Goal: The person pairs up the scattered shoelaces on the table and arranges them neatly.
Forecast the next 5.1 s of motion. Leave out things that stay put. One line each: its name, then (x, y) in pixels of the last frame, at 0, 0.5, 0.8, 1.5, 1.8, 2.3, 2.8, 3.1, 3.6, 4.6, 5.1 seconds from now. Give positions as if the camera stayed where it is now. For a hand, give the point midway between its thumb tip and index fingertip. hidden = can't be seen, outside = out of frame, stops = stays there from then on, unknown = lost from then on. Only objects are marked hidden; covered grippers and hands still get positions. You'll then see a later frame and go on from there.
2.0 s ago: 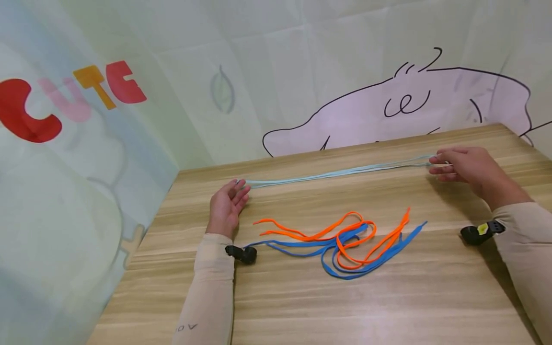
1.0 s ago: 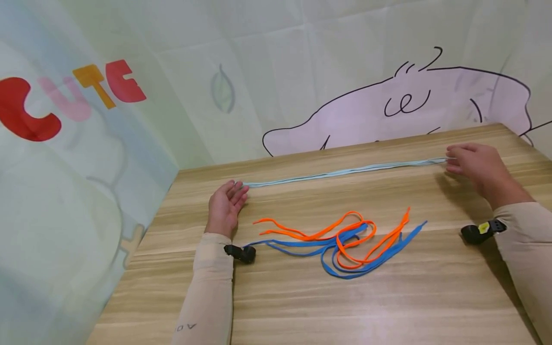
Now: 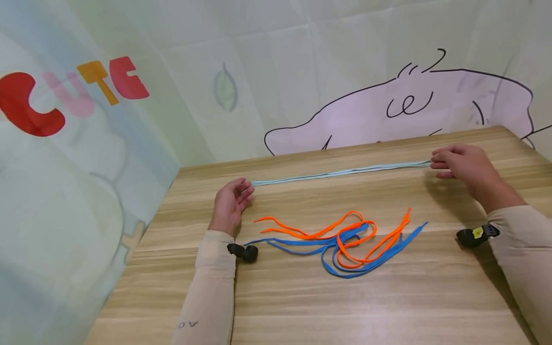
orange shoelace: (354, 213) (354, 213) (354, 213) (354, 213) (354, 213) (354, 213) (350, 212) (349, 212) (348, 211) (343, 209) (339, 213)
left hand: (234, 179) (246, 182) (258, 185) (281, 199) (289, 208) (304, 229) (308, 239) (307, 241) (306, 236) (316, 221) (315, 213)
right hand: (420, 152) (402, 159) (391, 166) (371, 177) (360, 183) (353, 189) (347, 195) (344, 199) (338, 205) (330, 212) (327, 213)

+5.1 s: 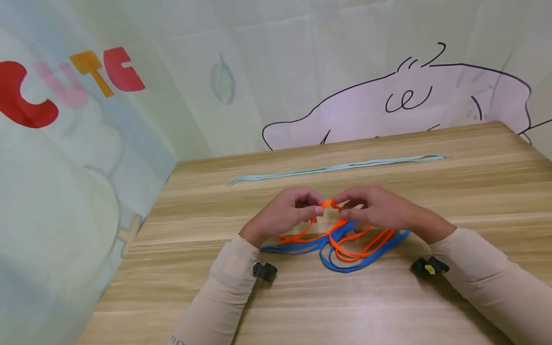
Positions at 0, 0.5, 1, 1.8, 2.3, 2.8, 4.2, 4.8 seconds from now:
orange shoelace: (337, 208) (335, 217) (338, 217) (367, 195) (364, 181) (366, 171) (376, 152) (375, 155)
left hand: (314, 208) (310, 202) (308, 199) (305, 195) (306, 196) (303, 194) (285, 176) (280, 172)
right hand: (325, 208) (323, 214) (325, 216) (334, 197) (347, 183) (358, 172) (379, 147) (378, 148)

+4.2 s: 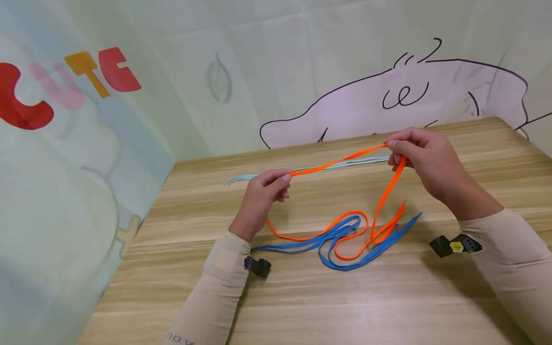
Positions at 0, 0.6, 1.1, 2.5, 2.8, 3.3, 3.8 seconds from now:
left hand: (282, 175) (277, 171) (275, 172) (261, 170) (259, 170) (256, 170) (252, 170)
right hand: (375, 145) (374, 145) (377, 147) (398, 137) (407, 131) (422, 126) (433, 121)

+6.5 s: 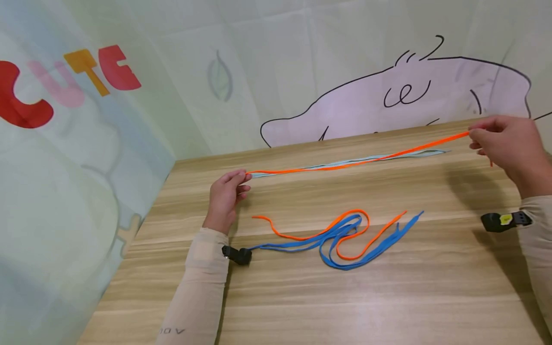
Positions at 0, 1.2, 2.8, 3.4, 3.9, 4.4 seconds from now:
orange shoelace: (362, 163) (357, 175) (356, 183) stops
left hand: (236, 172) (228, 177) (223, 181) (225, 181) (229, 181) (246, 182)
right hand: (455, 130) (450, 146) unknown

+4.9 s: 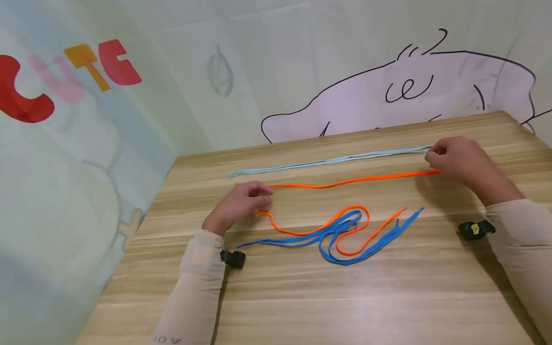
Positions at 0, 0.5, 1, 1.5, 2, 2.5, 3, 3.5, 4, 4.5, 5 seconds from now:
orange shoelace: (362, 207) (362, 207) (362, 207) (363, 206) (362, 206) (356, 204) (349, 203) (343, 203) stops
left hand: (262, 196) (264, 211) (264, 218) (264, 207) (264, 198) (263, 185) (255, 173) (246, 169) stops
right hand: (418, 156) (410, 160) (405, 162) (402, 164) (397, 164) (386, 167) (375, 183) (376, 202) (382, 213) (383, 219) (386, 218)

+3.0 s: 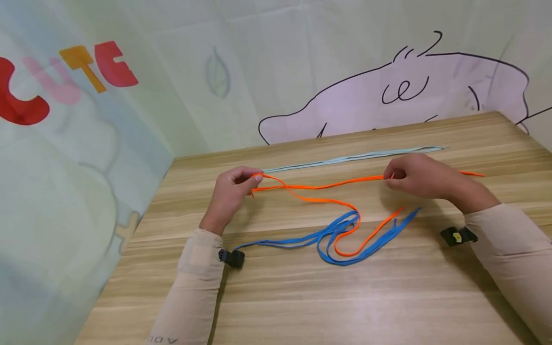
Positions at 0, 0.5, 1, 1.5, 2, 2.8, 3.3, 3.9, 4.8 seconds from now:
orange shoelace: (347, 204) (341, 204) (339, 203) (340, 203) (339, 203) (340, 203) (339, 201) (338, 196) (336, 193)
left hand: (253, 175) (244, 170) (241, 169) (240, 169) (241, 169) (241, 170) (240, 170) (237, 167) (231, 167)
right hand: (373, 183) (374, 203) (380, 213) (381, 219) (384, 219) (388, 213) (383, 197) (390, 175) (395, 158)

